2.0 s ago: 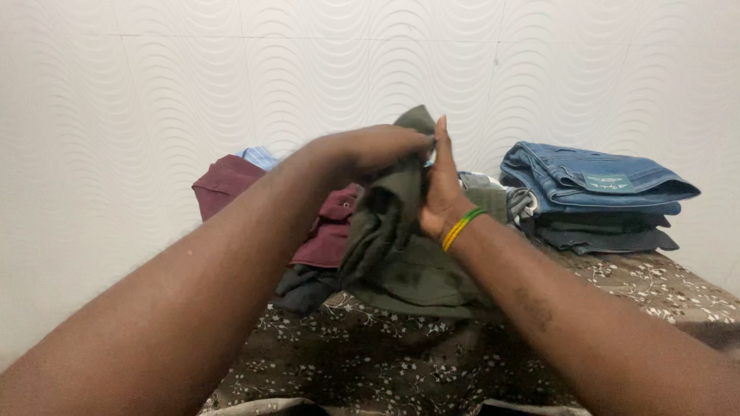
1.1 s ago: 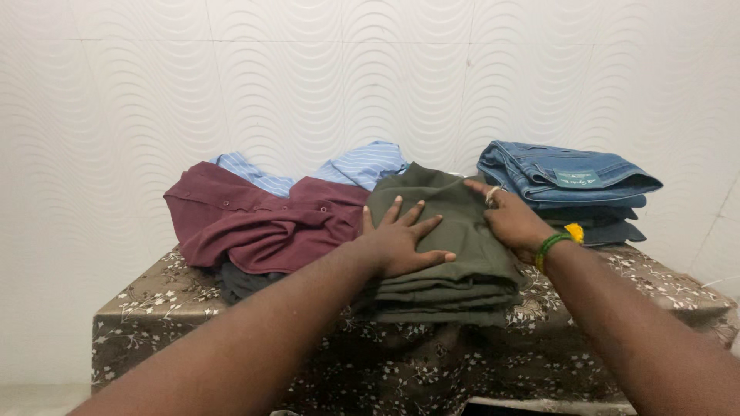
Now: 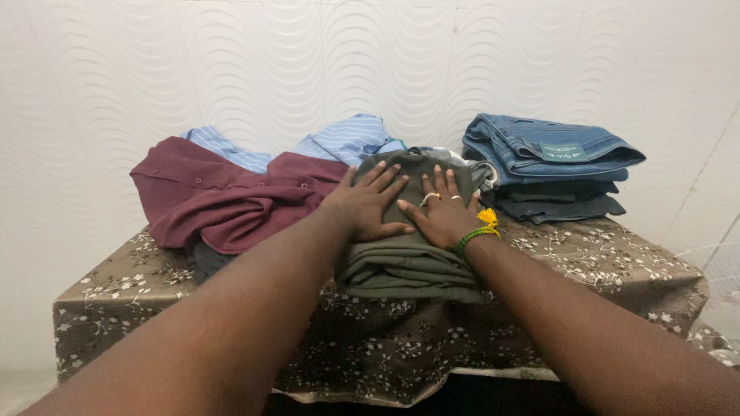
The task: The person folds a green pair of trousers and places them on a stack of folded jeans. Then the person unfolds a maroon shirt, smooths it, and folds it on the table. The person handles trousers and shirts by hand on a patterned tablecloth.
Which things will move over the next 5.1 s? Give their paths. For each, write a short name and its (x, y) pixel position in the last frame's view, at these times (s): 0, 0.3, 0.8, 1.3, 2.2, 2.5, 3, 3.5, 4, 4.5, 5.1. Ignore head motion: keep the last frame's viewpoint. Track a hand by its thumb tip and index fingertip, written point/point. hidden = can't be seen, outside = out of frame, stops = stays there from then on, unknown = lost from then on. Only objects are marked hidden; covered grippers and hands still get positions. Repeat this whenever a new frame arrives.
olive green trousers: (414, 229) (410, 228) (405, 225) (414, 218) (414, 180) (415, 188) (449, 192) (456, 204) (454, 208) (441, 203) (447, 212)
left hand: (410, 232)/(404, 176) (404, 236)/(379, 170) (368, 199)/(346, 177) (380, 175)/(391, 190) (343, 138)/(382, 145) (349, 141)/(387, 151) (386, 173)/(389, 189) (412, 207)/(414, 223) (404, 215)/(394, 186) (390, 200)/(393, 173) (389, 158)/(430, 182)
right hand: (403, 207)/(428, 176) (402, 212)/(433, 175) (418, 204)/(438, 178) (448, 199)/(458, 178) (478, 164)/(460, 179) (481, 184)/(459, 199) (497, 179)/(505, 170) (492, 190)/(506, 159) (489, 200)/(483, 206) (487, 198)/(476, 168) (479, 197)/(483, 223)

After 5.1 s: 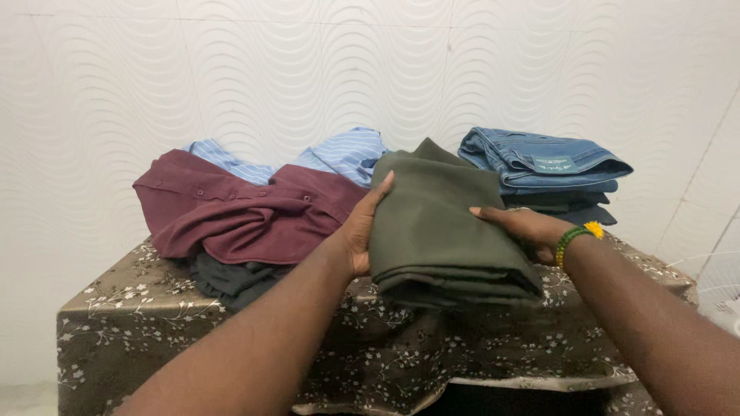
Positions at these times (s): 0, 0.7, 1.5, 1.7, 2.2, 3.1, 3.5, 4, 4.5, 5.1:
olive green trousers: (445, 225) (446, 196) (406, 142) (432, 127) (534, 121) (535, 126) (518, 135) stops
left hand: (388, 174)/(428, 197) (374, 162)/(406, 166) (361, 114)/(356, 100) (376, 97)/(366, 102) (487, 96)/(474, 112) (510, 138)/(490, 134) (455, 141)/(446, 126) (285, 206)/(282, 162) (270, 195)/(272, 193) (305, 205)/(303, 200)
right hand: (476, 211)/(480, 237) (487, 194)/(474, 190) (450, 138)/(442, 147) (476, 122)/(465, 130) (536, 122)/(534, 120) (571, 125)/(591, 124) (511, 97)/(538, 65) (338, 199)/(336, 164) (316, 224)/(325, 193) (346, 194)/(352, 182)

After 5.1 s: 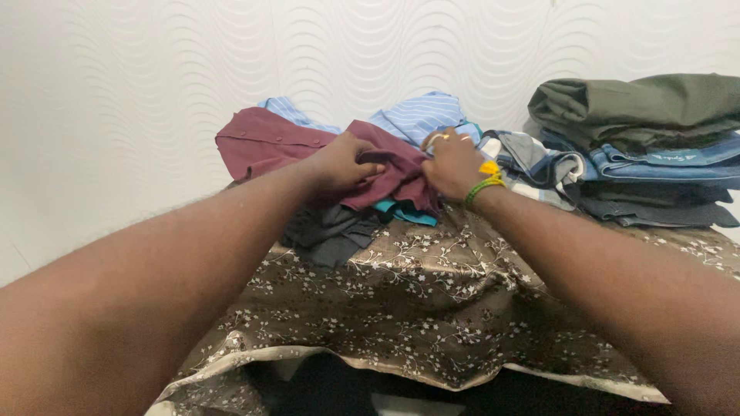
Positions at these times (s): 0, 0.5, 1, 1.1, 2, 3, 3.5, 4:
olive green trousers: (636, 111) (636, 111) (636, 111) (636, 111) (636, 111) (671, 100) (650, 67) (547, 39)
maroon button-up shirt: (324, 162) (324, 156) (322, 154) (319, 158) (333, 152) (270, 156) stops
left hand: (381, 170)/(378, 166) (379, 173)/(376, 161) (358, 158)/(349, 152) (355, 152)/(350, 150) (418, 151)/(401, 136) (493, 145)/(478, 143) (492, 146)/(479, 145) (374, 64)/(429, 94)
right hand: (421, 164)/(428, 151) (503, 196)/(489, 142) (444, 155)/(453, 124) (409, 161)/(414, 128) (554, 133)/(572, 50) (590, 137)/(609, 101) (672, 62)/(685, 53) (548, 50)/(552, 23)

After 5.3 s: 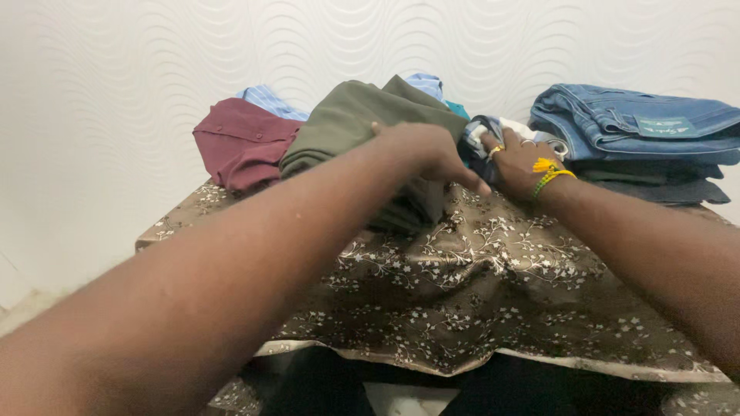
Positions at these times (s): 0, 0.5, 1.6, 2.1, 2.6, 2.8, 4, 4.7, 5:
olive green trousers: (364, 139) (360, 133) (324, 134) (311, 127) (357, 134) (377, 167) (405, 137) (353, 142) (346, 153)
blue, grey and white plaid garment: (506, 141) (518, 111) (376, 120) (358, 122) hidden hidden hidden hidden hidden
left hand: (475, 184)/(430, 146) (428, 179)/(449, 149) (375, 63)/(377, 28) (408, 103)/(396, 45) (436, 193)/(453, 135) (448, 173)/(444, 160) (373, 135)/(407, 161) (329, 130)/(369, 151) (324, 128)/(366, 148)
right hand: (504, 169)/(490, 136) (521, 117)/(547, 96) (412, 142)/(412, 130) (404, 138)/(401, 122) (469, 110)/(453, 128) (419, 127)/(404, 152) (451, 146)/(440, 161) (409, 107)/(377, 147) (399, 126)/(373, 157)

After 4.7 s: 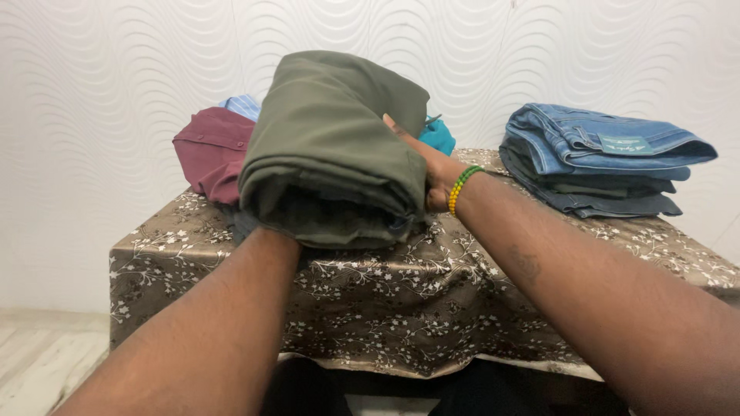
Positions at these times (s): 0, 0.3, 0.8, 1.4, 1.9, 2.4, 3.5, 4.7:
olive green trousers: (335, 148) (329, 158) (339, 157) (387, 163) (494, 66) (590, 75) (589, 113) (631, 54)
blue, grey and white plaid garment: hidden hidden hidden hidden (493, 130) (565, 72) hidden (587, 78)
left hand: (312, 136)/(351, 158) (307, 134)/(347, 155) (305, 131)/(348, 152) (327, 125)/(375, 150) (376, 26)/(432, 61) (547, 53)/(525, 53) (571, 85)/(562, 99) (601, 92)/(577, 90)
right hand: (390, 116)/(359, 153) (380, 134)/(355, 163) (401, 132)/(379, 158) (440, 157)/(421, 163) (536, 68)/(512, 73) (631, 55)/(638, 78) (619, 92)/(600, 105) (627, 89)/(635, 96)

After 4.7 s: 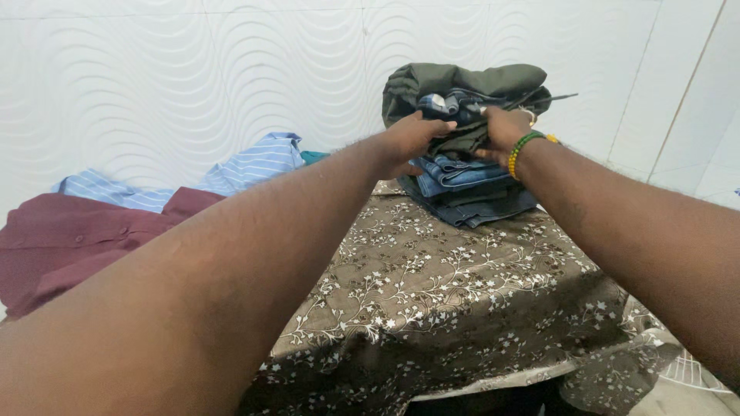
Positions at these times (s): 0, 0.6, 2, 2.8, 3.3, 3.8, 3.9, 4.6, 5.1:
olive green trousers: (468, 90) (449, 92) (414, 120) stops
maroon button-up shirt: (87, 243) (87, 243) (32, 299) (50, 286) (41, 289) (41, 293) (39, 295) (52, 288) (45, 277)
left hand: (456, 126)/(440, 121) (450, 154)/(436, 136) (176, 247)/(174, 225) (172, 263)/(164, 239) (178, 274)/(168, 239) (178, 284)/(170, 249) (178, 294)/(170, 249) (160, 268)/(157, 272) (109, 250)/(119, 238)
right hand: (485, 110)/(495, 115) (480, 133)/(519, 96) (177, 269)/(172, 227) (178, 287)/(172, 258) (175, 285)/(173, 257) (186, 285)/(174, 259) (186, 291)/(175, 260) (203, 267)/(207, 260) (193, 215)/(191, 204)

